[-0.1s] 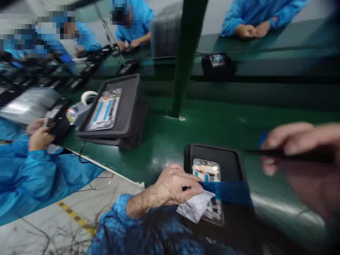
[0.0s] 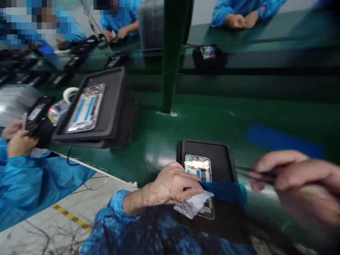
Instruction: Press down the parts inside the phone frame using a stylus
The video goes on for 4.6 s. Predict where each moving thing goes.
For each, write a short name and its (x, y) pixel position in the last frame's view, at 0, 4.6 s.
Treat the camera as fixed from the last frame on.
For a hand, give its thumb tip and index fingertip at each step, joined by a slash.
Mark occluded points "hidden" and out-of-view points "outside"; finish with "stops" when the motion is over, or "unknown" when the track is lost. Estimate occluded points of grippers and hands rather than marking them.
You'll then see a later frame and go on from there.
blue film strip: (220, 192) (221, 184)
white sheet of black dot stickers: (193, 203) (203, 197)
left hand: (201, 191)/(200, 193) (213, 186)/(210, 188)

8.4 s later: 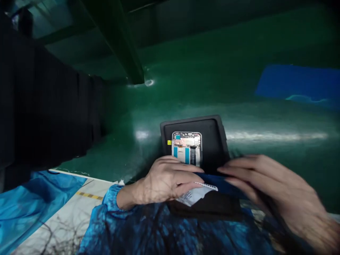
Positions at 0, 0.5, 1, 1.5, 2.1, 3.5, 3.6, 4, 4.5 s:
black stylus: (233, 171) (260, 182) (255, 175) (256, 178) (258, 181) (261, 187) (263, 188) (257, 187) (253, 171)
blue film strip: (223, 184) (213, 175) (211, 174) (210, 174) (210, 174) (211, 175) (211, 175) (210, 175) (223, 203)
white sheet of black dot stickers: (195, 194) (196, 192) (198, 187) (198, 186) (199, 187) (205, 180) (205, 180) (206, 179) (210, 206)
left hand: (200, 187)/(202, 185) (197, 179)/(198, 181) (199, 176)/(199, 180) (198, 179)/(199, 181) (198, 179)/(199, 180) (197, 179)/(199, 182) (197, 180)/(199, 182) (199, 179)/(200, 182) (202, 201)/(200, 201)

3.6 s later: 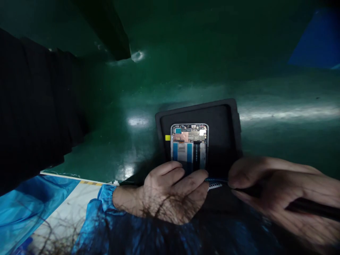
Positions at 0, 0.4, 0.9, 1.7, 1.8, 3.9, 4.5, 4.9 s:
black stylus: (295, 203) (292, 207) (285, 182) (276, 149) (276, 149) (283, 224) (268, 131) (269, 133)
blue film strip: (219, 180) (218, 180) (234, 215) (233, 197) (233, 197) (229, 171) (224, 176) (224, 176)
white sheet of black dot stickers: (212, 186) (212, 185) (218, 217) (206, 203) (206, 203) (194, 200) stops
left hand: (203, 189)/(203, 186) (204, 188)/(204, 186) (207, 211)/(204, 210) (201, 198)/(202, 198) (201, 199)/(201, 197) (205, 183)/(201, 182) stops

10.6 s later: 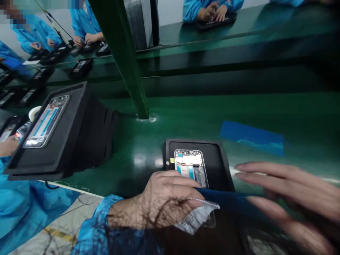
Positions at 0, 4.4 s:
right hand: (243, 199)/(231, 183) (213, 155)/(227, 160)

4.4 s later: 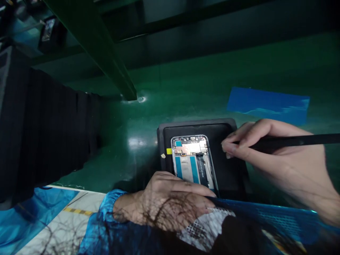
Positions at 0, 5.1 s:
black stylus: (284, 142) (300, 152)
right hand: (219, 142)/(241, 149) (230, 141)/(263, 150)

